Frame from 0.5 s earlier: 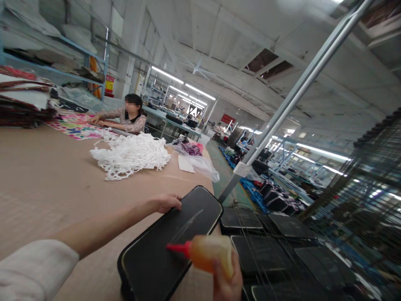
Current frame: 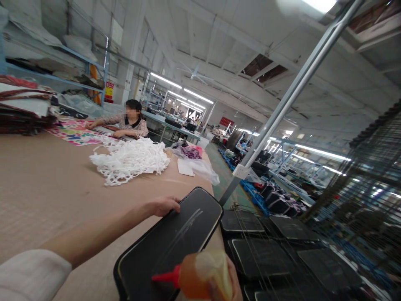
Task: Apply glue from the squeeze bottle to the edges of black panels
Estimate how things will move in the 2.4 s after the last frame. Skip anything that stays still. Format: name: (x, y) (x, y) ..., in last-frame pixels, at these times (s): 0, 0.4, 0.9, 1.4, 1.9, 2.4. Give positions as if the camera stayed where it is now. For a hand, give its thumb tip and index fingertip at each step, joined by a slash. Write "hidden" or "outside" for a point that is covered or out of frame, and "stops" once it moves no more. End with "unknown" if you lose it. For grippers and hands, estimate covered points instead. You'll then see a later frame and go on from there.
glue squeeze bottle with red nozzle: (202, 277) (205, 270) (211, 247) (251, 259) (237, 257) (235, 260)
black rounded panel: (169, 247) (166, 241) (163, 244) (164, 238) (168, 238) (167, 241)
left hand: (178, 214)/(187, 212) (173, 212)/(183, 210) (170, 214)/(180, 212) (166, 209)/(171, 205) (171, 208)/(174, 205) (171, 209)/(174, 206)
right hand: (224, 262)/(231, 247) (226, 258)/(232, 252) (219, 246)/(226, 239) (250, 265)/(253, 257) (243, 258)/(246, 250) (241, 262)/(245, 249)

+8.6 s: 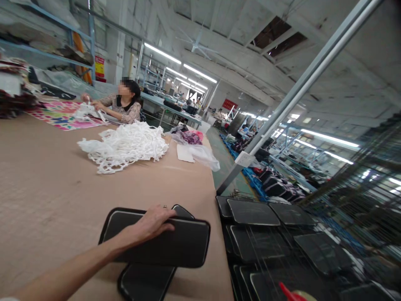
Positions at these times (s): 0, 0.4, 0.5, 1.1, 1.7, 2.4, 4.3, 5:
glue squeeze bottle with red nozzle: hidden hidden hidden (276, 261) (272, 267) (280, 273) (279, 280) outside
black rounded panel: (157, 238) (150, 236) (150, 250) (149, 289) outside (143, 298) (145, 269) (145, 258)
left hand: (171, 228)/(173, 222) (173, 232)/(177, 226) (177, 230)/(179, 228) (189, 267)/(188, 267) (189, 284)/(189, 277) (185, 270)/(182, 260) (177, 227)/(164, 225) (178, 223)/(165, 221)

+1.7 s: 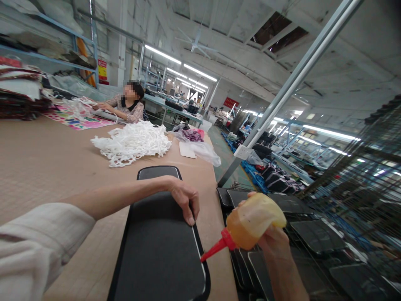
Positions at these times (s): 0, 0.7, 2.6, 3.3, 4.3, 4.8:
glue squeeze bottle with red nozzle: (254, 222) (261, 227) (263, 238) (268, 250) hidden hidden
black rounded panel: (160, 242) (159, 239) (158, 228) (157, 222) (157, 226) (159, 226)
left hand: (192, 230)/(191, 229) (188, 221)/(186, 220) (181, 198)/(171, 199) (182, 196)/(171, 197) (185, 191)/(179, 201) (184, 192)/(181, 202)
right hand: (264, 223)/(252, 200) (272, 230)/(263, 203) (270, 250)/(278, 232) (278, 257)/(280, 241) unknown

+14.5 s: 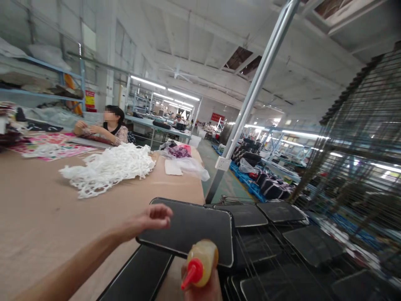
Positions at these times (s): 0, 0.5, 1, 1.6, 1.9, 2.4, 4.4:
glue squeeze bottle with red nozzle: hidden hidden (228, 277) (233, 245) (231, 249) (233, 260) hidden
black rounded panel: hidden (171, 233) (135, 230) (92, 274) (88, 275) (86, 277) (107, 261)
left hand: (169, 230)/(173, 222) (184, 213)/(190, 208) (154, 209)/(161, 210) (119, 235)/(133, 235) (115, 234)/(130, 236) (112, 234)/(127, 236) (132, 220)/(144, 220)

